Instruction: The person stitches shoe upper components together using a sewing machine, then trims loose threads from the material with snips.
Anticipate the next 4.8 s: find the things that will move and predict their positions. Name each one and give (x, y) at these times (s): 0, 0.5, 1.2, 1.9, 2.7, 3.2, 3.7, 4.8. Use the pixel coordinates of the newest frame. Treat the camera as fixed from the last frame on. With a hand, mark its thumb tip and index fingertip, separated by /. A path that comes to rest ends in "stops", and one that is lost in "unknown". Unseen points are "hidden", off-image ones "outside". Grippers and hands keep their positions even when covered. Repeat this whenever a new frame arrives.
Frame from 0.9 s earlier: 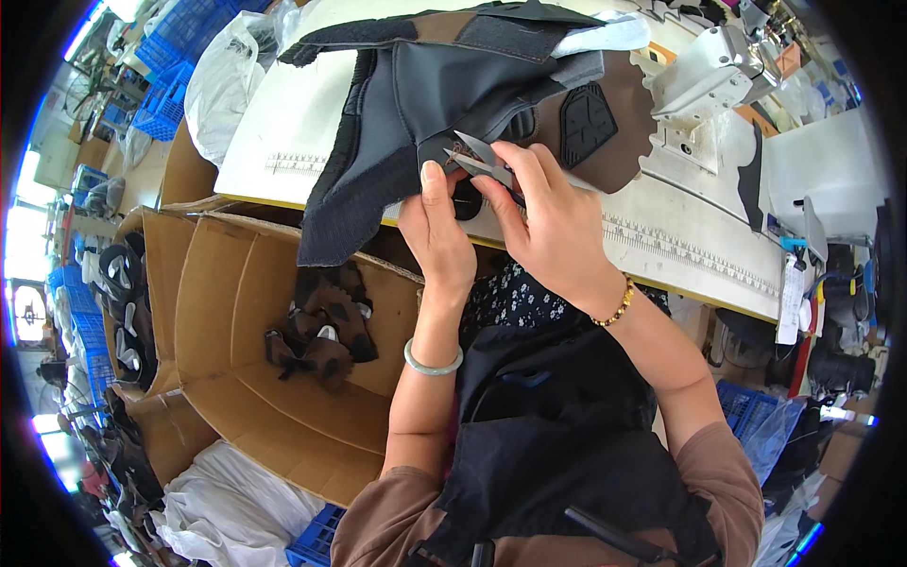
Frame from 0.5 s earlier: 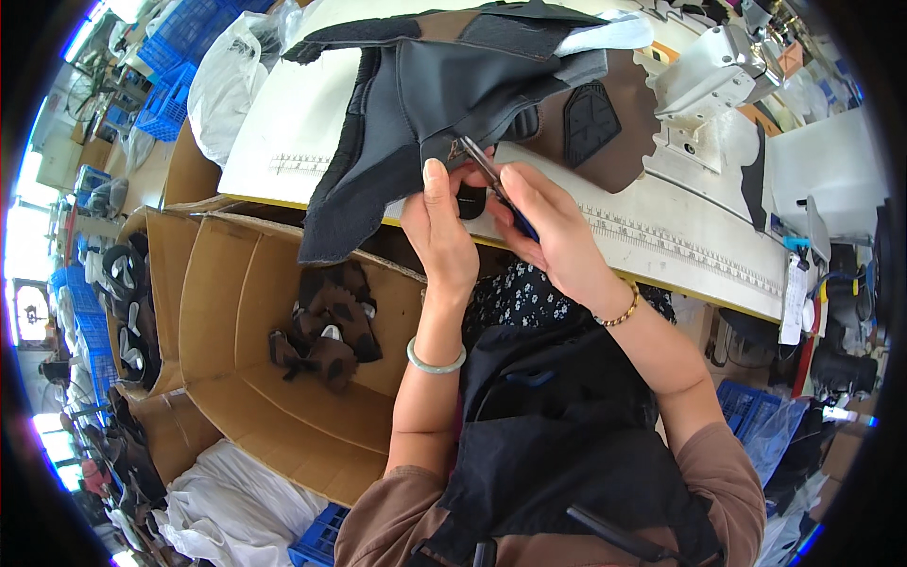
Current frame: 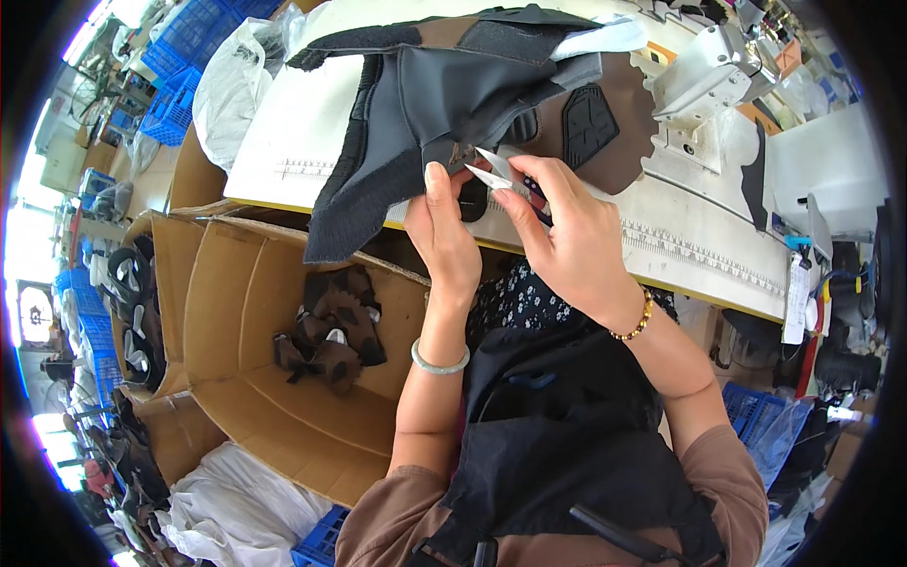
black and brown shoe upper: (453, 96) (454, 93) (450, 91) (502, 93) (519, 80) (506, 86) (490, 100) (494, 105)
blue-handled thread snips: (516, 184) (494, 200) (498, 169) (514, 178) (607, 128) (545, 134) (543, 172) (541, 170)
left hand: (432, 167)/(464, 155) (431, 164)/(465, 154) (426, 168)/(458, 160) (457, 172)/(485, 195) (467, 145)/(463, 120) (482, 157)/(466, 157) (477, 160)/(470, 158) (472, 164)/(468, 161)
right hand: (498, 196)/(516, 168) (504, 177)/(485, 192) (477, 178)/(497, 160) (491, 196)/(523, 182) (571, 129)/(568, 130) (523, 138)/(530, 158) (527, 192)/(558, 188) (533, 178)/(574, 185)

